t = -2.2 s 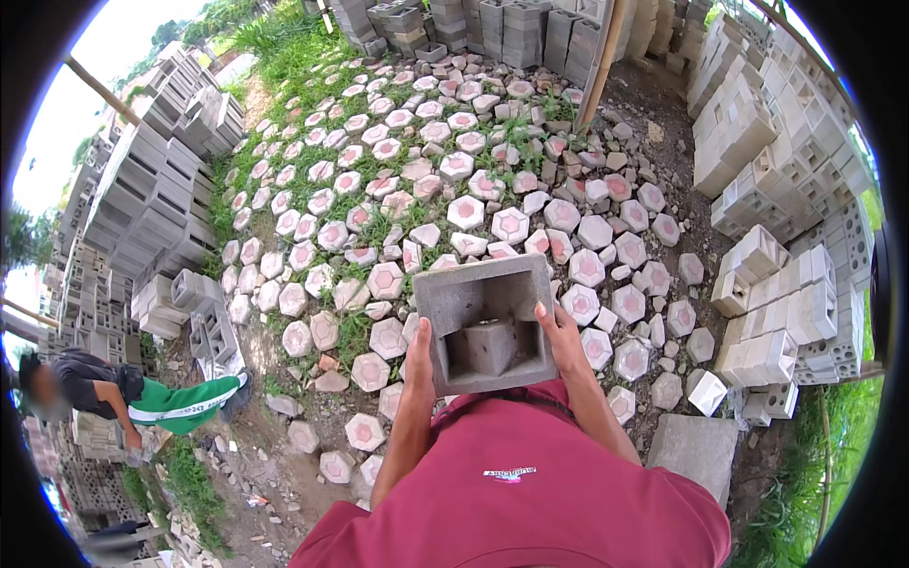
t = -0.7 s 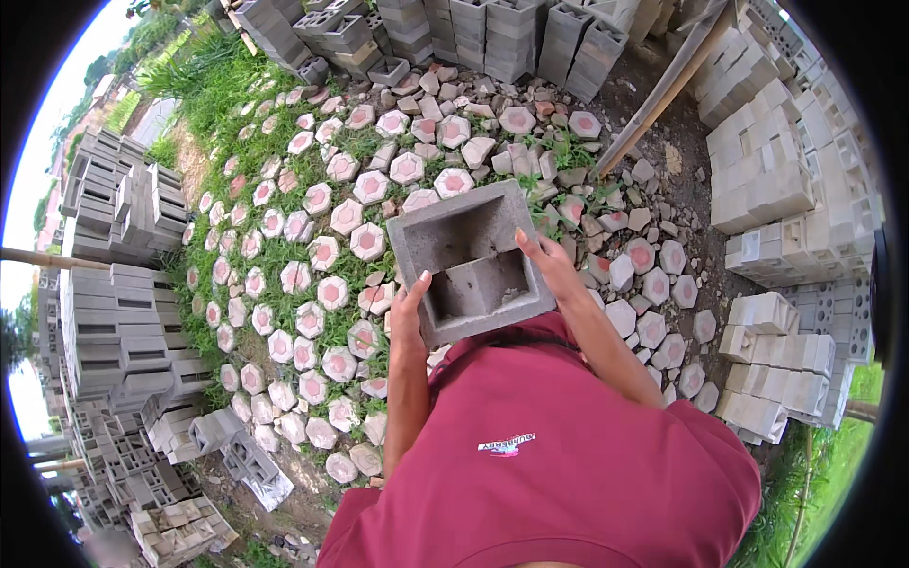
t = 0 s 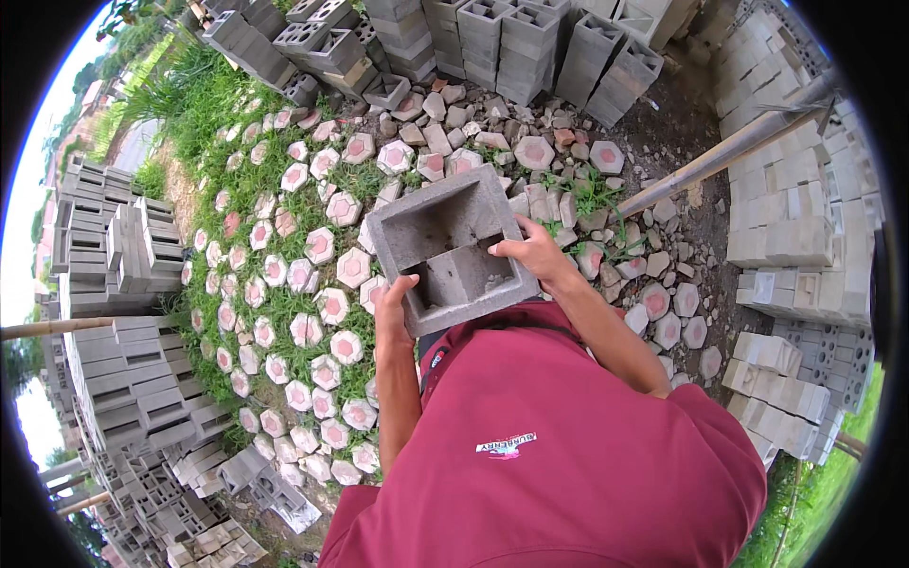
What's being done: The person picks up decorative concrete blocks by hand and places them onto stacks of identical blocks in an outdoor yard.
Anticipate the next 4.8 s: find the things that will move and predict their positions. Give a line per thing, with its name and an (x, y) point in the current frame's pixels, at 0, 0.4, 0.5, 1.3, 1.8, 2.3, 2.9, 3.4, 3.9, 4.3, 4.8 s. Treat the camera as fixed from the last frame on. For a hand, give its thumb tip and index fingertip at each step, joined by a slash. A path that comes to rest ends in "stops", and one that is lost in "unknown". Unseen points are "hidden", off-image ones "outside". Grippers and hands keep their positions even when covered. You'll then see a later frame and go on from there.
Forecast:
gray square concrete block with angular center divider: (452, 251) (440, 117) (428, 85) outside outside outside outside outside outside outside outside
left hand: (408, 276)/(415, 268) (409, 155)/(413, 152) (402, 123)/(406, 123) (389, 38)/(395, 43) (424, 14)/(427, 19) outside/(448, 4) outside outside outside outside outside
right hand: (493, 249)/(492, 225) (490, 145)/(491, 130) (479, 112)/(481, 99) (447, 31)/(450, 32) (473, 11)/(474, 13) (493, 4)/(494, 4) (491, 3)/(491, 7) outside outside outside outside

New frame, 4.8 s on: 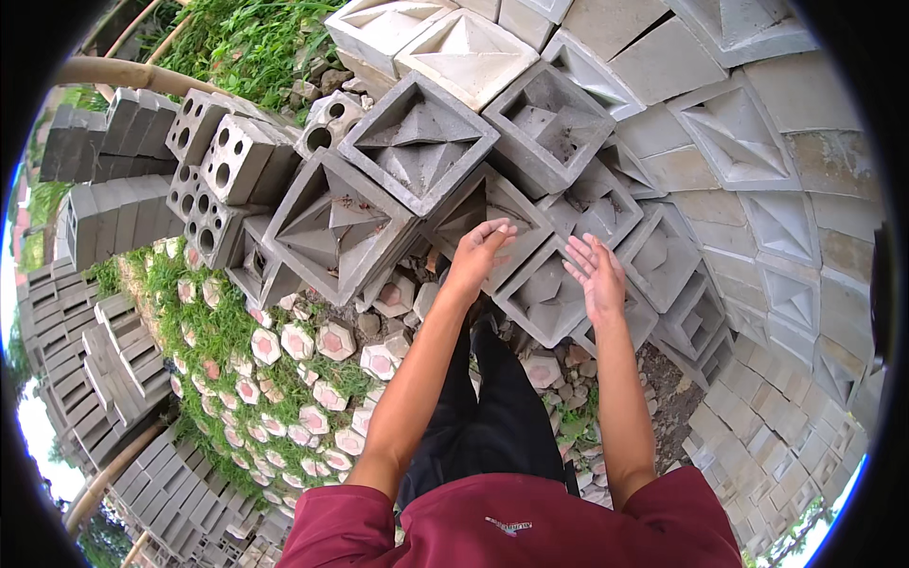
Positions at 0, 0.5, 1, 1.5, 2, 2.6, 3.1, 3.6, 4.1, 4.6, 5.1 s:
left hand: (505, 228)/(508, 223) (388, 371)/(395, 354) (347, 452)/(348, 438) (337, 537)/(335, 527) outside/(341, 565) outside outside outside outside outside outside
right hand: (598, 240)/(586, 235) (463, 334)/(462, 320) (366, 415)/(364, 400) (318, 515)/(317, 506) (312, 540)/(316, 535) outside outside outside outside outside outside

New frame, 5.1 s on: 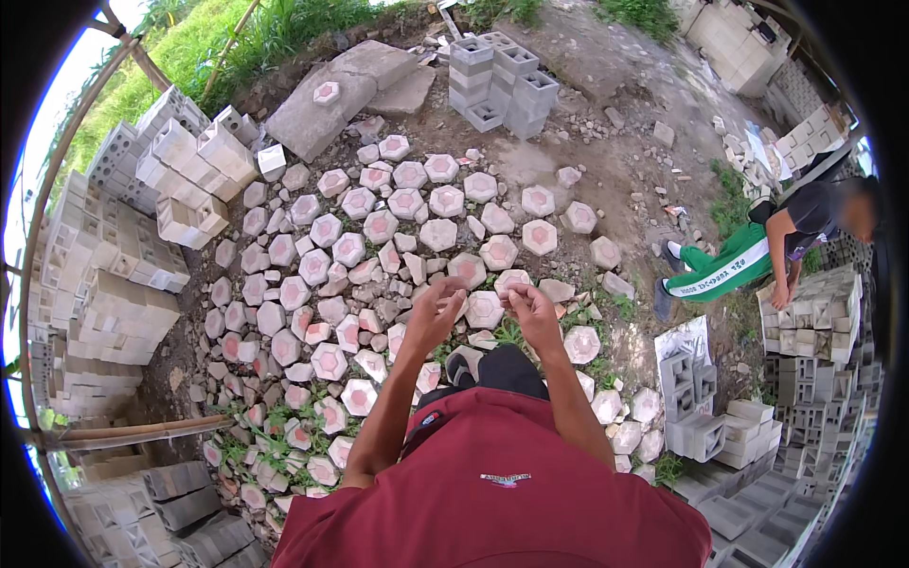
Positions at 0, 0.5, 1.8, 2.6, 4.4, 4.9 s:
left hand: (462, 293)/(461, 284) (451, 221)/(449, 217) (438, 75)/(436, 81) (437, 44)/(435, 49) (471, 51)/(467, 55) (459, 29)/(460, 39)
right hand: (512, 293)/(508, 288) (488, 197)/(484, 200) (462, 73)/(464, 76) (448, 39)/(451, 42) (485, 60)/(490, 64) (478, 40)/(485, 46)

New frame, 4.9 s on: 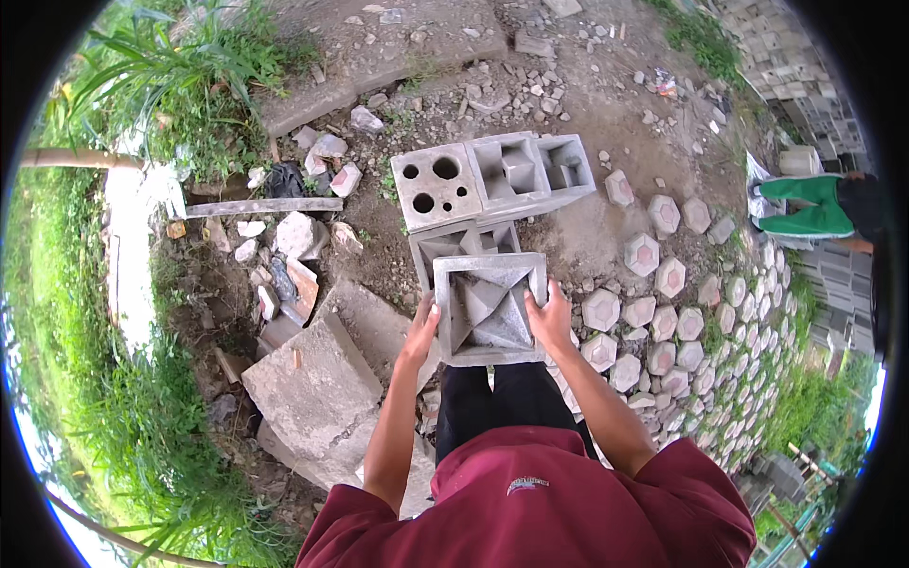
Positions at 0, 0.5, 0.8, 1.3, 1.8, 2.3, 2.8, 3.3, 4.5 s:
gray square concrete block with triangular facets: (490, 308) (609, 369) (657, 394) (686, 434) (740, 441) (746, 463) (761, 476) (776, 471) (788, 485)
left hand: (435, 304)/(432, 293) (563, 342)/(558, 324) (645, 365)/(633, 356) (701, 402)/(685, 397) (763, 411)/(748, 416) (773, 439)/(758, 440) (782, 457)/(770, 456) (793, 454)/(782, 455) (800, 472)/(792, 472)
right hand: (528, 291)/(544, 277) (690, 387)/(683, 366) (695, 417)/(672, 390) (695, 470)/(685, 444) (728, 483)/(724, 462) (726, 500)/(724, 484) (743, 507)/(742, 492) (764, 499)/(763, 485) (777, 506)/(779, 493)

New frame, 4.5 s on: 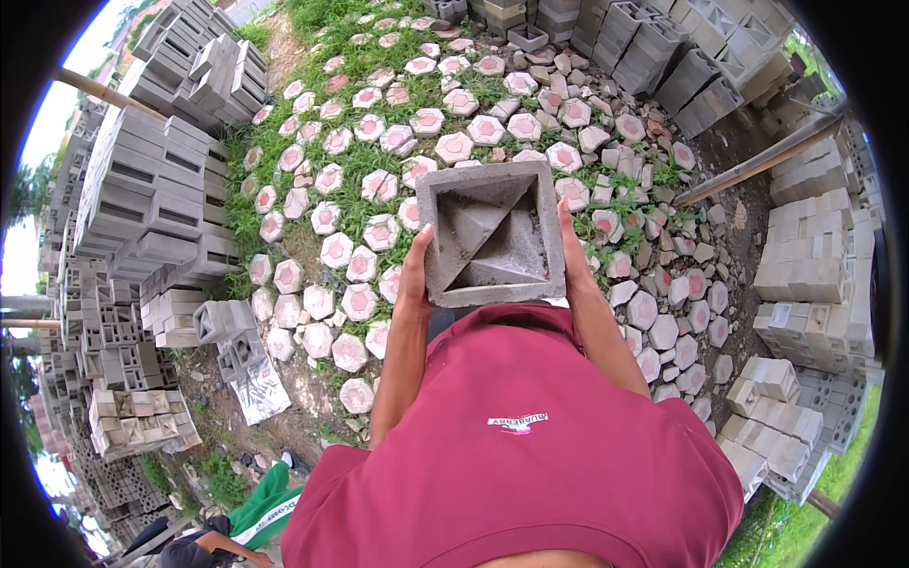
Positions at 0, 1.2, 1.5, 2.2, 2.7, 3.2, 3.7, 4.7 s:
gray square concrete block with triangular facets: (491, 233) (423, 31) (443, 3) outside outside (499, 14) (518, 23) (528, 32)
left hand: (427, 227)/(449, 225) (387, 27)/(403, 35) outside/(424, 5) outside outside (490, 5)/(484, 12) (510, 14)/(502, 21) (518, 28)/(514, 27)
right hand: (566, 200)/(524, 201) (448, 28)/(454, 36) (463, 7)/(467, 10) outside outside (510, 23)/(509, 27) (531, 31)/(535, 38) (538, 34)/(543, 40)

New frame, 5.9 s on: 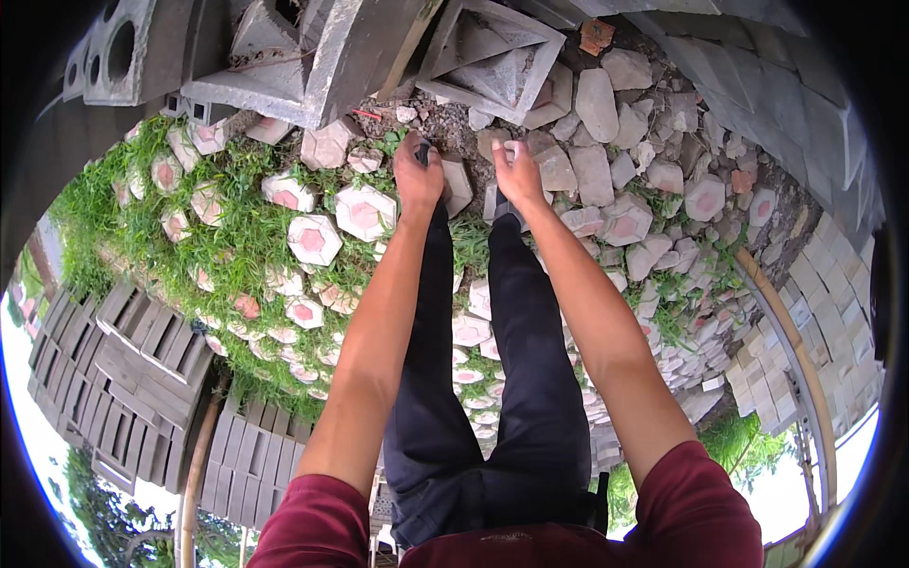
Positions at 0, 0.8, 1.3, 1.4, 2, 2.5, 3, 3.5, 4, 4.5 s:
left hand: (431, 152)/(411, 135) (387, 372)/(358, 367) (431, 482)/(414, 479) (435, 496)/(421, 494) (469, 517)/(471, 515) (505, 523)/(512, 519) (528, 516)/(533, 512) (514, 512)/(519, 507) (541, 503)/(544, 499) (574, 507)/(577, 504)
right hand: (495, 145)/(511, 146) (481, 361)/(475, 339) (425, 502)/(418, 492) (423, 512)/(416, 503) (422, 537)/(419, 532) (448, 527)/(446, 521) (480, 528)/(478, 523) (495, 515)/(494, 510) (519, 505)/(517, 500) (549, 513)/(549, 509)

